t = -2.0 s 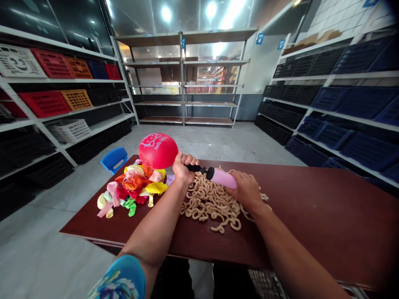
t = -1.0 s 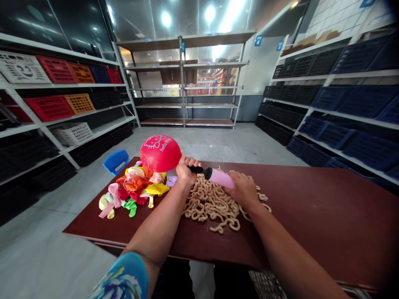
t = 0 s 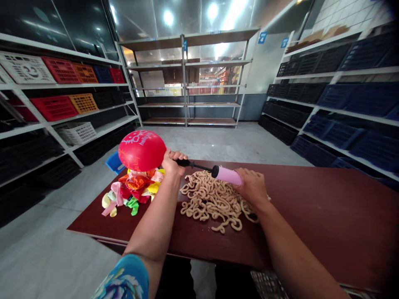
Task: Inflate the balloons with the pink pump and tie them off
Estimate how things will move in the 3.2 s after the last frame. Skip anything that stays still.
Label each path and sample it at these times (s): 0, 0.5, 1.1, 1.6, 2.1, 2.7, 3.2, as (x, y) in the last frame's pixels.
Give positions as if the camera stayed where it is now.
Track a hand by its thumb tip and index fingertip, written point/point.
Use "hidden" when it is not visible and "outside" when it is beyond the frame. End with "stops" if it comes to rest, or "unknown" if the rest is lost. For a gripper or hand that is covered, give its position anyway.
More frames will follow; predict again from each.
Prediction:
red Hello Kitty balloon: (142, 151) (160, 154) (145, 154) (150, 152) (155, 154) (138, 154) (157, 152)
left hand: (170, 147)/(171, 159) (187, 153)/(188, 166) (172, 149)/(174, 162) (178, 150)/(179, 163) (183, 152)/(184, 165) (168, 148)/(170, 161) (184, 151)/(186, 165)

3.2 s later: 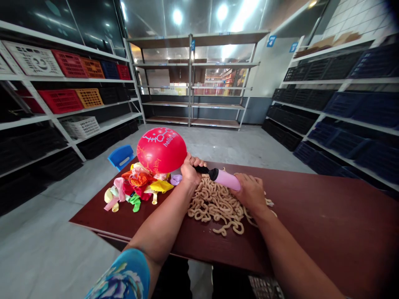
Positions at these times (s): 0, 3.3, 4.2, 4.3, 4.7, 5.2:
red Hello Kitty balloon: (161, 150) (281, 162) (280, 159) (278, 159) (269, 156) (268, 155)
pink hand pump: (221, 178) (282, 208) stops
left hand: (189, 151)/(190, 165) (245, 192)/(240, 199) (240, 183)/(238, 196) (239, 183)/(238, 195) (237, 181)/(236, 191) (236, 180)/(235, 190)
right hand: (234, 186)/(235, 177) (240, 184)/(231, 179) stops

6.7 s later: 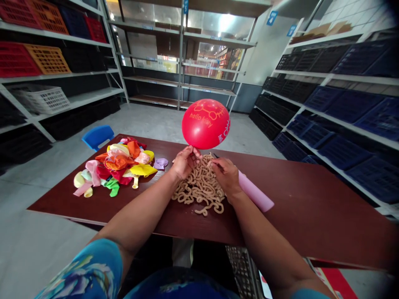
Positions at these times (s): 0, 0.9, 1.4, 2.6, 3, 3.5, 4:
red Hello Kitty balloon: (206, 125) (192, 111) (142, 114) (164, 127) (157, 132) (161, 131) hidden
short beige cord: (211, 164) (199, 159) (167, 162) (166, 162) (166, 160) (162, 158) hidden
left hand: (193, 146)/(195, 152) (178, 141)/(182, 147) (148, 148)/(153, 154) (161, 153)/(164, 159) (164, 155)/(166, 162) (160, 158)/(163, 163) unknown
right hand: (213, 165)/(211, 162) (202, 156)/(196, 154) (167, 162)/(169, 157) (172, 158)/(168, 159) (173, 155)/(169, 156) (164, 152)/(164, 154) (135, 148)/(129, 150)

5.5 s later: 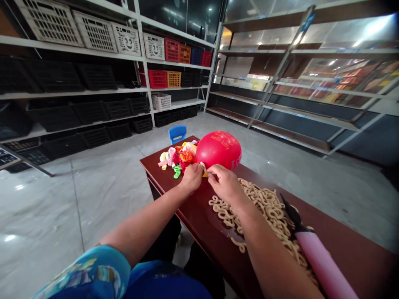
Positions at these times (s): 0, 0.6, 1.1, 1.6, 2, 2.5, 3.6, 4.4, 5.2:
red Hello Kitty balloon: (219, 151) (213, 152) (209, 151) (210, 145) (209, 146) (205, 144) (205, 143) (204, 142) (199, 153)
short beige cord: (204, 169) (207, 171) (210, 170) (207, 172) (206, 172) (204, 173) (204, 172) (211, 170) (218, 171)
left hand: (204, 163)/(203, 174) (206, 171)/(205, 179) (209, 170)/(209, 178) (205, 168)/(204, 175) (204, 168)/(204, 176) unknown
right hand: (211, 174)/(207, 175) (208, 172)/(209, 172) (213, 170)/(214, 171) (211, 170)/(209, 173) (210, 171)/(209, 171) (211, 171)/(207, 169) (210, 171)/(208, 169) (214, 166)/(214, 168) (223, 163)/(223, 166)

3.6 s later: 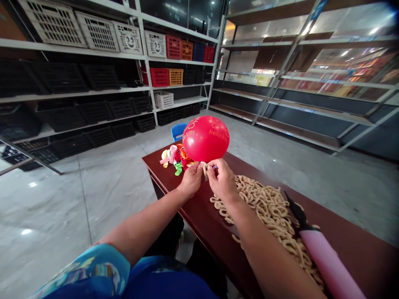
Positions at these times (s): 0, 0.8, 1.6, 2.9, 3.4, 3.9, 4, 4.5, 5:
red Hello Kitty balloon: (206, 140) (205, 139) (200, 149) hidden hidden hidden hidden hidden hidden
orange balloon: hidden hidden hidden (190, 150) (185, 139) (206, 162) (207, 166) (205, 167) (210, 171)
short beige cord: (205, 169) (212, 167) (219, 168) hidden hidden hidden hidden hidden hidden
left hand: (205, 163)/(203, 170) (210, 166)/(208, 172) (218, 176)/(212, 184) (192, 157)/(190, 149) (177, 137)/(179, 140) (207, 155)/(206, 160) (210, 158)/(211, 161) (205, 161)/(206, 161) (203, 166)/(202, 167)
right hand: (210, 167)/(209, 166) (215, 163)/(215, 165) (224, 160)/(224, 162) unknown

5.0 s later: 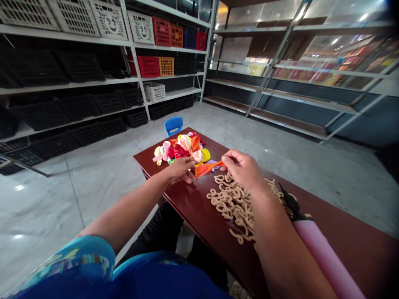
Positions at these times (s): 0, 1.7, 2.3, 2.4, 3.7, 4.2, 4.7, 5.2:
pink hand pump: (317, 243) (313, 242) (258, 198) (253, 194) (242, 187) (246, 186) (260, 186) (272, 175)
orange balloon: (205, 169) (199, 150) (216, 154) (216, 153) hidden (208, 151) (198, 134) (219, 123)
left hand: (198, 163)/(197, 164) (209, 140)/(215, 136) (219, 145)/(222, 141) (220, 144)/(222, 140) (221, 144)/(219, 158) (226, 152)/(224, 148) (220, 146)/(214, 148) (240, 142)/(235, 142)
right hand: (224, 158)/(222, 162) (317, 252)/(327, 249) (268, 225)/(276, 202) (262, 218)/(268, 196) (248, 207)/(256, 190) (256, 207)/(266, 194) (276, 205)/(287, 196) (289, 195)/(296, 187)

